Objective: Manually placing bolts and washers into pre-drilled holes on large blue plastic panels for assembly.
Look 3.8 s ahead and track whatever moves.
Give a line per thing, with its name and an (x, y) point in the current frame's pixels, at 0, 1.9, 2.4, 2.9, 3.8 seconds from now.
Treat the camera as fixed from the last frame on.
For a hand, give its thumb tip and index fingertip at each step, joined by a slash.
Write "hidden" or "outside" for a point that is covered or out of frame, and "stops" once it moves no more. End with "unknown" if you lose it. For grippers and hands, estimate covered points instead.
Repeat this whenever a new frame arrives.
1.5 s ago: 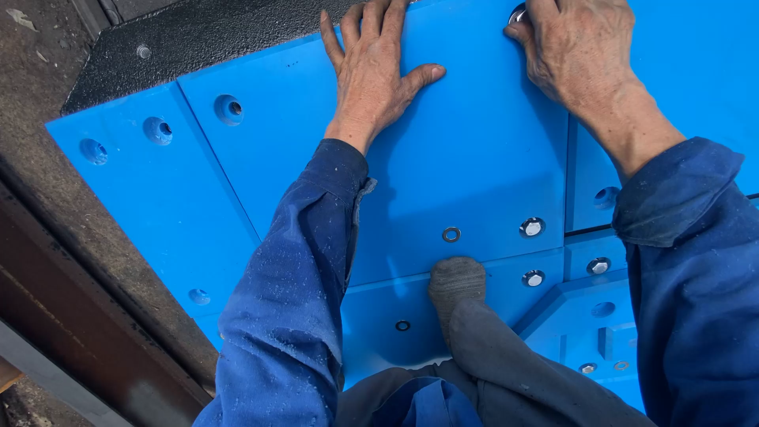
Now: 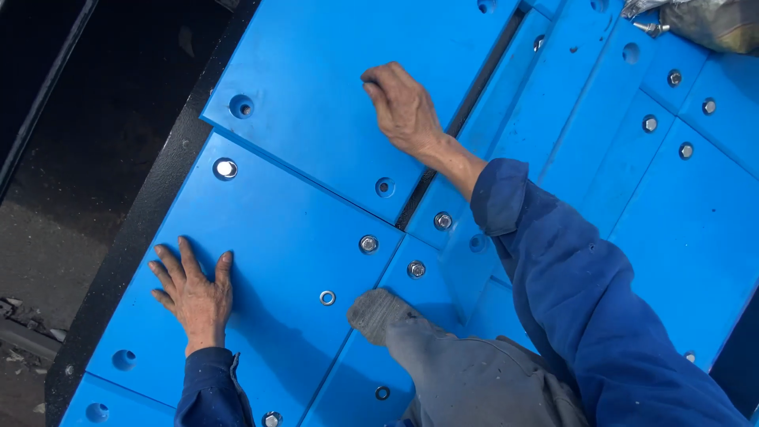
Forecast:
left hand: (232, 255)/(184, 240) (384, 174)/(366, 146) (358, 188)/(364, 158) (360, 185)/(364, 153) (362, 180)/(365, 148)
right hand: (371, 89)/(370, 82) (446, 78)/(449, 61) unknown

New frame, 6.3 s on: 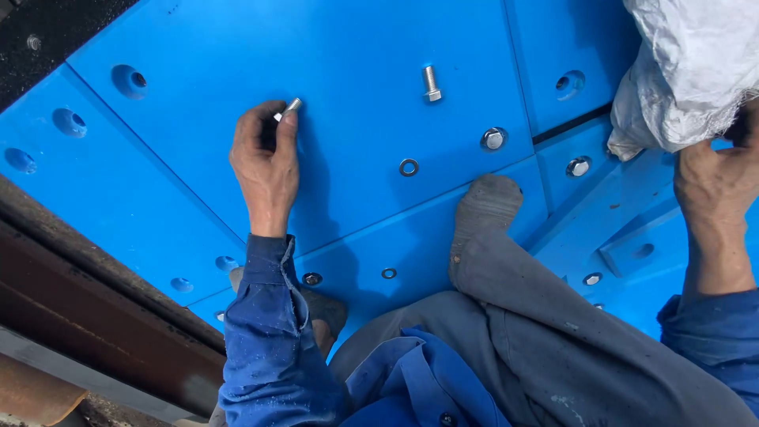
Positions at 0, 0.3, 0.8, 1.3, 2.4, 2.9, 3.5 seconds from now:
white woven sack: hidden (666, 93) (742, 85) (689, 75) (659, 116) (687, 105) (687, 105)
silver hex bolt: (288, 110) (340, 127) stops
silver hex bolt: hidden hidden hidden hidden hidden (637, 177) (532, 94)
silver hex bolt: hidden hidden hidden hidden hidden (640, 200) (485, 94)
left hand: (282, 112)/(279, 106) (381, 163)/(367, 136) (401, 177)/(401, 159) (429, 167)/(422, 151) (437, 135)/(428, 124) (442, 149)/(436, 142) (515, 150)/(512, 115)

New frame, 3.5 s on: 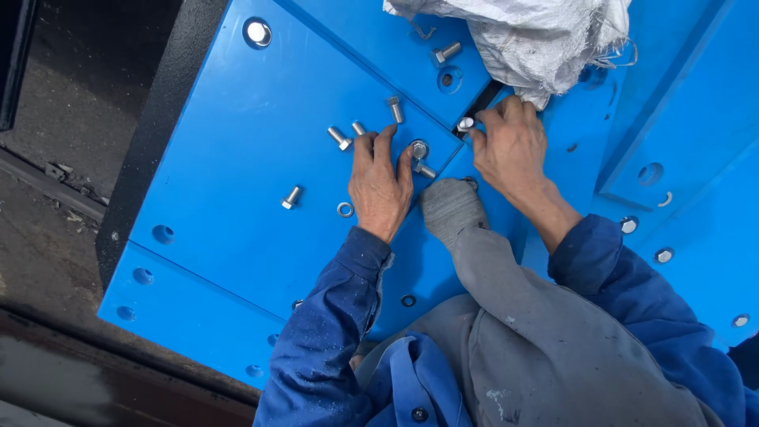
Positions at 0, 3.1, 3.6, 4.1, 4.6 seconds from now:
small silver hex bolt: (466, 123) hidden hidden hidden (358, 190)
left hand: (410, 153)/(391, 131) (617, 128)/(618, 108) (616, 138)/(613, 113) (615, 143)/(615, 115) (658, 91)/(668, 61)
right hand: (470, 141)/(477, 126) (574, 103)/(588, 104) (564, 114)/(578, 111) unknown

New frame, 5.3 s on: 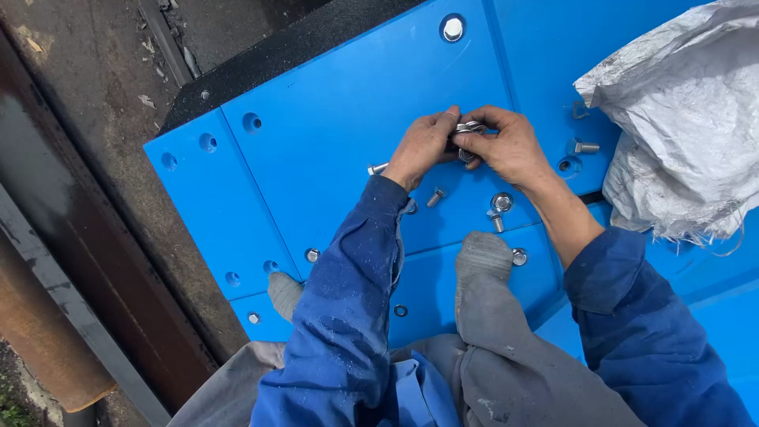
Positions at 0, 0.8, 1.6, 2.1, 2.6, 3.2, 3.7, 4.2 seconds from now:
silver hex bolt: (522, 161) (522, 161) (522, 161) (515, 161) (525, 137) (539, 136) (272, 163) (224, 202)
bunch of steel washers: (470, 133) (571, 60) (590, 56) (600, 61) stops
flat steel washer: hidden (534, 67) (510, 65) (510, 65) (510, 65) (499, 66) (230, 157) (185, 218)
left hand: (454, 105)/(471, 123) (520, 66)/(528, 52) (464, 158)/(463, 136) (429, 164)/(436, 135) (460, 153)/(453, 133) (500, 77)/(493, 82) (248, 154)/(269, 146) (213, 206)/(224, 189)
right hand: (459, 137)/(459, 123) (583, 73)/(585, 46) (558, 90)/(554, 62) (504, 148)/(519, 131) (519, 134)/(527, 122) (535, 140)/(548, 124) (269, 183)/(261, 163) (212, 216)/(200, 205)

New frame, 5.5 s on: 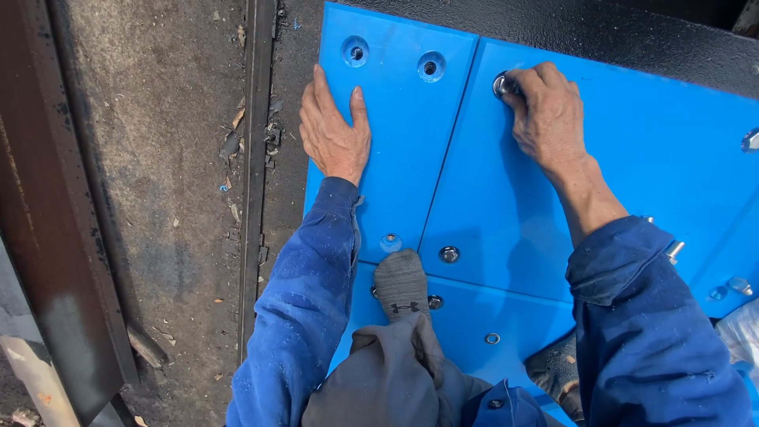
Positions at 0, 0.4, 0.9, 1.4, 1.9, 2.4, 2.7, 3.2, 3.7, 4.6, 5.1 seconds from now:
silver hex bolt: (603, 216) (603, 216) (603, 216) (603, 216) (603, 216) (603, 216) (603, 216) (613, 217) (501, 167) (431, 191) (436, 71)
flat steel washer: outside outside outside outside outside outside outside outside (659, 207) (431, 191) (433, 72)
left hand: (357, 92)/(315, 68) (358, 91)/(315, 67) (358, 89)/(316, 65) (360, 91)/(317, 66) (361, 96)/(318, 72) (361, 98)/(322, 75) (444, 165)/(435, 135) (593, 224)/(628, 213) (505, 170)/(502, 166) (442, 204)/(432, 179) (388, 59)/(374, 38)
right hand: (505, 93)/(512, 82) (499, 91)/(515, 81) (503, 92)/(514, 81) (505, 93)/(517, 83) (501, 86)/(518, 82) (558, 120)/(571, 114) outside (757, 229)/outside (698, 218)/(689, 208) (448, 194)/(443, 183) (441, 71)/(436, 62)

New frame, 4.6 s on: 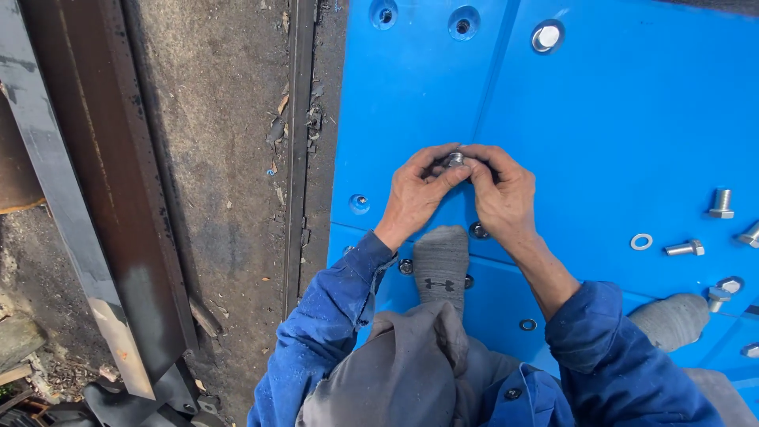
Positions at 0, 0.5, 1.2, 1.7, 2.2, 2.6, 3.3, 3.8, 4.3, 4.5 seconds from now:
silver hex bolt: (454, 160) (460, 28) (461, 20) (454, 21) (455, 19) (454, 22) (457, 27) (459, 23) (448, 26) (449, 26)
flat steel washer: (454, 159) (457, 29) (458, 22) (451, 22) (451, 20) (450, 24) (453, 29) (455, 25) (445, 27) (446, 28)
left hand: (464, 171)/(455, 147) (408, 17)/outside outside/(377, 1) (378, 2)/(378, 9) (336, 46)/(316, 38) (380, 16)/outside (382, 12)/outside (382, 11)/(373, 3) (381, 15)/(379, 25) (381, 19)/(378, 28)
right hand: (470, 161)/(465, 149) (465, 27)/(460, 18) (474, 17)/(466, 13) (470, 24)/(463, 15) (478, 24)/(463, 12) (472, 32)/(458, 19) (460, 38)/(466, 23) (460, 38)/(470, 20) (467, 26)/(450, 21) (468, 32)/(455, 24)

